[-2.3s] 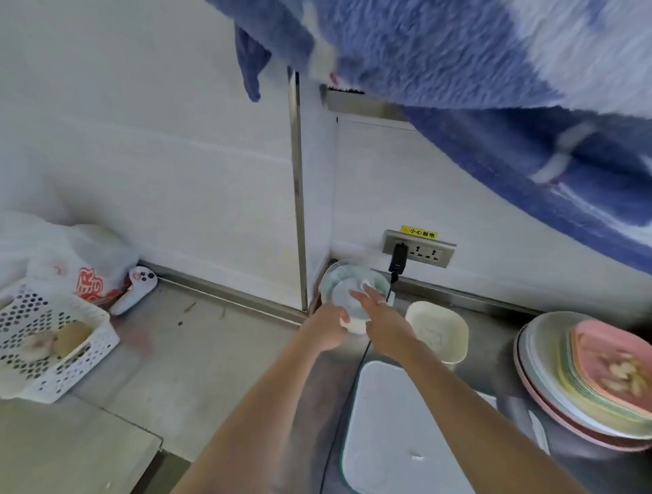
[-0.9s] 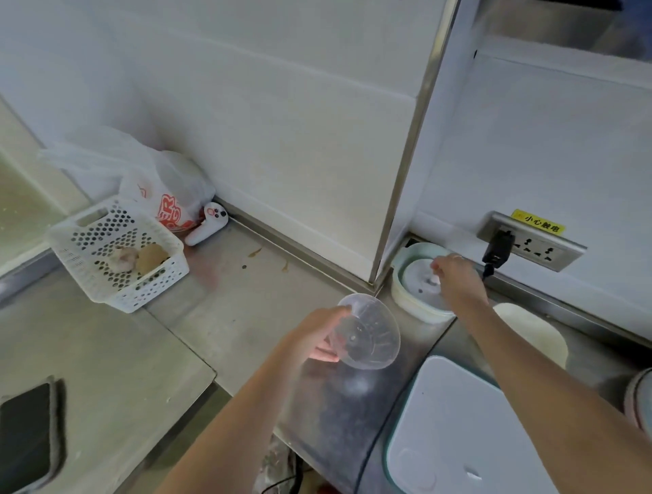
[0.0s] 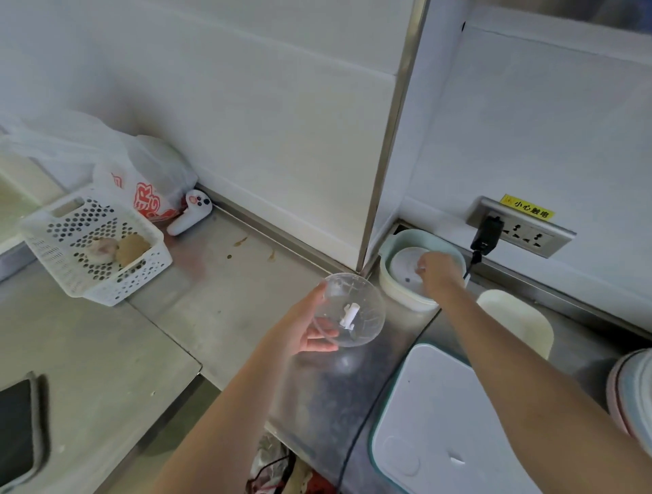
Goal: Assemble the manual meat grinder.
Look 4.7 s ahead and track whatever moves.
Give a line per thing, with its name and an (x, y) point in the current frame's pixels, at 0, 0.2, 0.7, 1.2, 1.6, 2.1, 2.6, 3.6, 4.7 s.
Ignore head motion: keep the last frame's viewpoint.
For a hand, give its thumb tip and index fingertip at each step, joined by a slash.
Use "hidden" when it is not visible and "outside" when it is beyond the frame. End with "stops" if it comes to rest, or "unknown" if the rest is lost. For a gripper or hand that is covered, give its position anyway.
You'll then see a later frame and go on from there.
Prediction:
clear plastic grinder bowl: (349, 310) (349, 307) (371, 315) (435, 393) (461, 416) (459, 409) (442, 402) (449, 399) (455, 412)
grinder blade with white shaft: (349, 316) (348, 313) (367, 318) (431, 396) (464, 429) (510, 409) (514, 403) (459, 425) (458, 419)
round white grinder lid: (412, 268) (411, 267) (427, 271) (536, 453) outside outside outside outside (536, 483)
left hand: (329, 283)/(329, 301) (328, 282)/(329, 299) (366, 285)/(365, 308) (437, 354)/(429, 372) (457, 372)/(450, 390) (444, 376)/(430, 388) (410, 381)/(414, 372) (425, 401)/(439, 376) (429, 410)/(434, 406)
right hand: (428, 272)/(422, 273) (429, 268)/(428, 265) (434, 275)/(431, 273) (566, 462)/(558, 470) (516, 431)/(525, 422) (508, 402)/(513, 403) (524, 410)/(513, 395) (462, 416)/(451, 402) (500, 425)/(515, 402)

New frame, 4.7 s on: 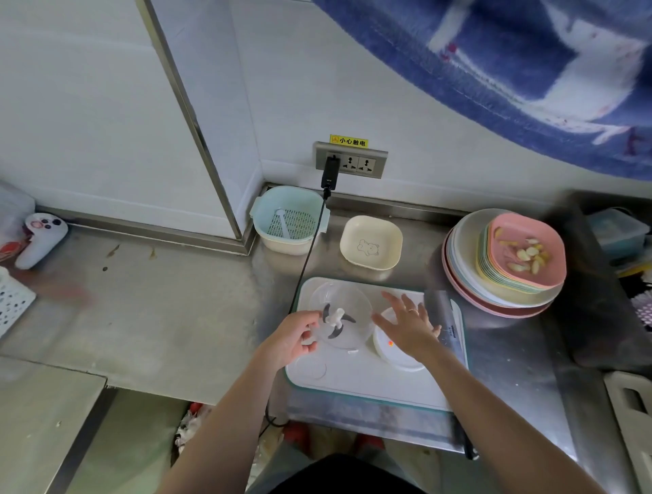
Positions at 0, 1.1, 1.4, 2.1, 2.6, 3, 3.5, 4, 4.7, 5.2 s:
clear plastic grinder bowl: (339, 317) (332, 318) (337, 319) (338, 329) (334, 330) (333, 328) (326, 320) (325, 319) hidden hidden
round white grinder lid: (402, 339) (364, 282) (371, 295) (348, 309) (344, 316) (345, 317) (340, 311) (340, 306) (336, 299) (343, 292)
left hand: (319, 324)/(324, 319) (312, 293)/(322, 314) (318, 294)/(327, 317) (311, 283)/(338, 308) (323, 287)/(338, 308) (331, 286)/(339, 304) (324, 279)/(346, 288) (320, 272)/(348, 285) (331, 268)/(341, 290) (338, 265)/(351, 280)
right hand: (370, 311)/(382, 292) (348, 291)/(383, 267) (365, 301)/(396, 286) (337, 351)/(366, 285) (343, 358)/(350, 280) (354, 354)/(339, 272) (354, 349)/(331, 265) (355, 346)/(324, 264) (326, 330)/(342, 258) (324, 314)/(354, 252)

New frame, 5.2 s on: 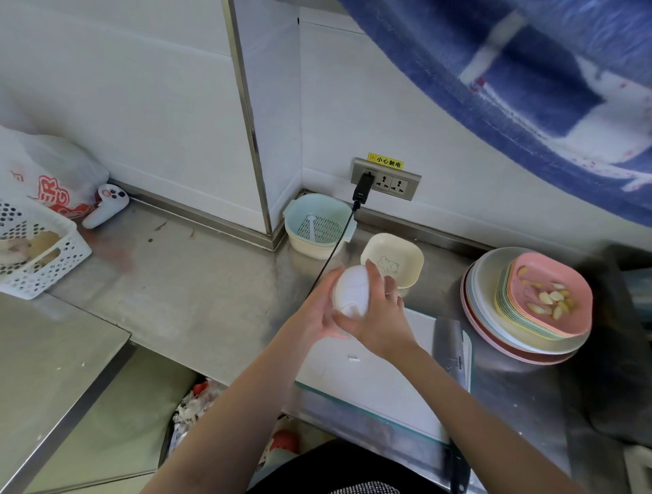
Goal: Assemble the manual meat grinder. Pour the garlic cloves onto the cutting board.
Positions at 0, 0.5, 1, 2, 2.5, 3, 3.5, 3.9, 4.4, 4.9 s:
clear plastic grinder bowl: hidden (360, 317) (373, 321) (346, 311) (273, 289) (252, 291) stops
round white grinder lid: (352, 293) (370, 308) (375, 312) (349, 303) (278, 282) (252, 284) stops
left hand: (352, 268)/(364, 287) (371, 286)/(363, 297) (372, 318)/(370, 281) (357, 302)/(330, 283) (285, 312)/(274, 255) (272, 314)/(254, 264) (393, 311)/(405, 303) (496, 310)/(490, 305) (497, 308)/(493, 313) (507, 279)/(509, 303)
right hand: (331, 311)/(370, 260) (366, 288)/(387, 274) (378, 309)/(389, 287) (371, 293)/(371, 297) (297, 286)/(299, 281) (334, 321)/(319, 310) (452, 341)/(444, 333) (562, 342)/(573, 337) (584, 323)/(582, 335) (605, 326)/(587, 339)

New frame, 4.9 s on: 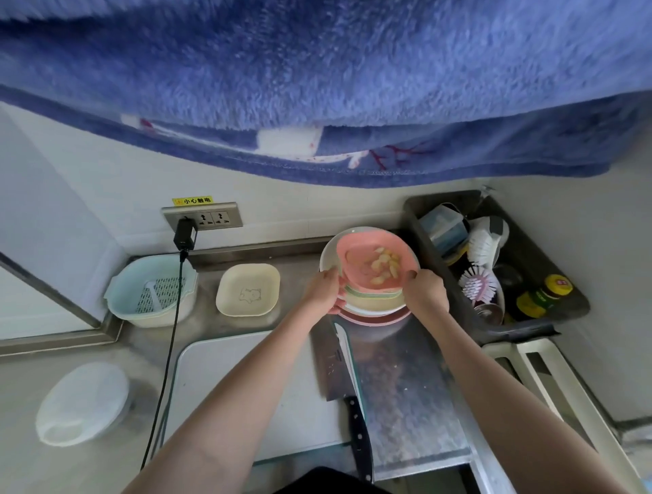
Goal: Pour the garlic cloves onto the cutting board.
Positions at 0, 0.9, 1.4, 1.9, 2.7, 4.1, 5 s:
pink square dish: (377, 262) (234, 357) (228, 367) (208, 379) (209, 383) (214, 387) (192, 397)
peeled garlic cloves: (383, 265) (240, 356) (235, 361) (225, 371) (231, 380) (228, 371) (254, 384)
left hand: (335, 266)/(345, 286) (206, 351)/(213, 361) (198, 365)/(200, 377) (184, 383)/(180, 381) (188, 383)/(184, 384) (190, 389)/(185, 397) (171, 403)/(163, 404)
right hand: (414, 270)/(412, 285) (233, 382)/(213, 356) (238, 384)/(221, 370) (271, 370)/(265, 364) (234, 366)/(222, 359) (234, 395)/(224, 380) (265, 372)/(249, 375)

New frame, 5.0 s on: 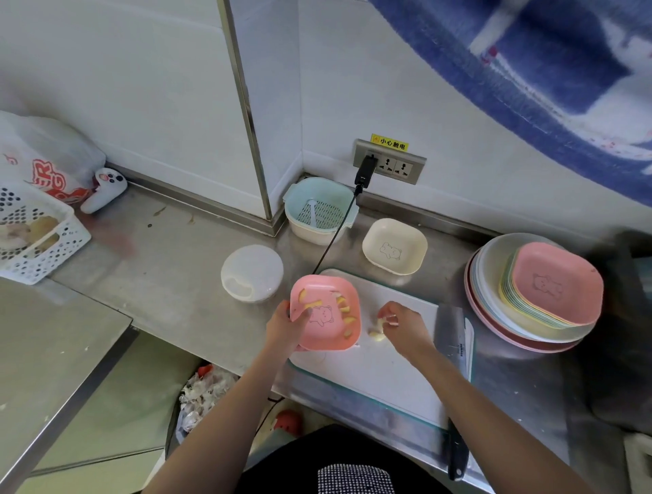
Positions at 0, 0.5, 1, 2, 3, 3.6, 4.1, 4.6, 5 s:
pink square dish: (325, 313) (324, 308) (333, 309) (342, 315) (326, 300) (330, 305) (321, 298) (332, 299) (322, 288)
left hand: (309, 308)/(302, 305) (308, 305)/(301, 307) (306, 289)/(312, 299) (307, 289)/(315, 297) (292, 283)/(301, 295) (294, 283)/(301, 300) (299, 303)/(295, 295) (307, 302)/(306, 293) (298, 290)/(296, 285)
right hand: (391, 327)/(377, 322) (361, 338)/(343, 332) (341, 303)/(327, 288) (336, 317)/(337, 313) (351, 313)/(342, 285) (353, 319)/(346, 314) (363, 323)/(348, 318) (353, 304)/(344, 293) (373, 297)/(365, 298)

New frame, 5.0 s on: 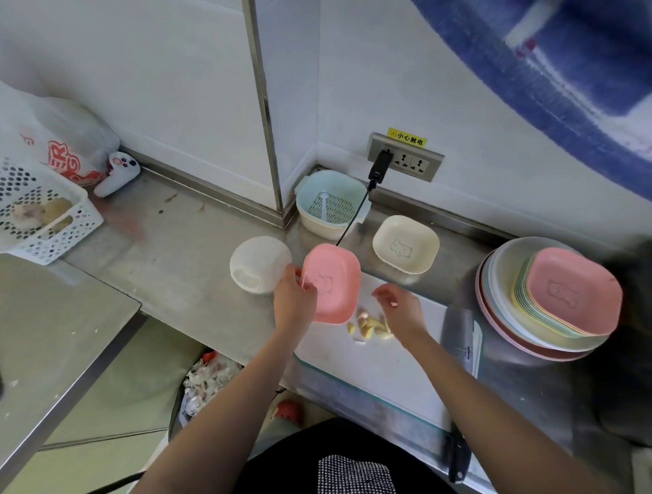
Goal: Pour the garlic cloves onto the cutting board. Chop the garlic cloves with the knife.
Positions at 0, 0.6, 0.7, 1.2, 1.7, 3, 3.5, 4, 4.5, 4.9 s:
pink square dish: (330, 283) (572, 271) (585, 281) (573, 285) stops
cleaver with black handle: (457, 361) (457, 361) (457, 361) (457, 361) (457, 361) (450, 361) (453, 368) (439, 356) (424, 344) (425, 347)
left hand: (306, 284)/(304, 279) (368, 289)/(372, 303) (373, 294)/(376, 306) (362, 307)/(362, 310) (362, 334)/(367, 321) (385, 348)/(398, 340) (399, 347)/(400, 337) (384, 349)/(399, 330) (384, 341)/(403, 336) (384, 349)/(410, 335)
right hand: (381, 295)/(373, 295) (604, 300)/(603, 293) (618, 301)/(610, 300) (570, 310)/(586, 302) (459, 315)/(452, 305) (449, 396)/(465, 396) (447, 400)/(459, 398) (438, 376)/(442, 384) (420, 360)/(425, 365) (421, 364)/(429, 371)

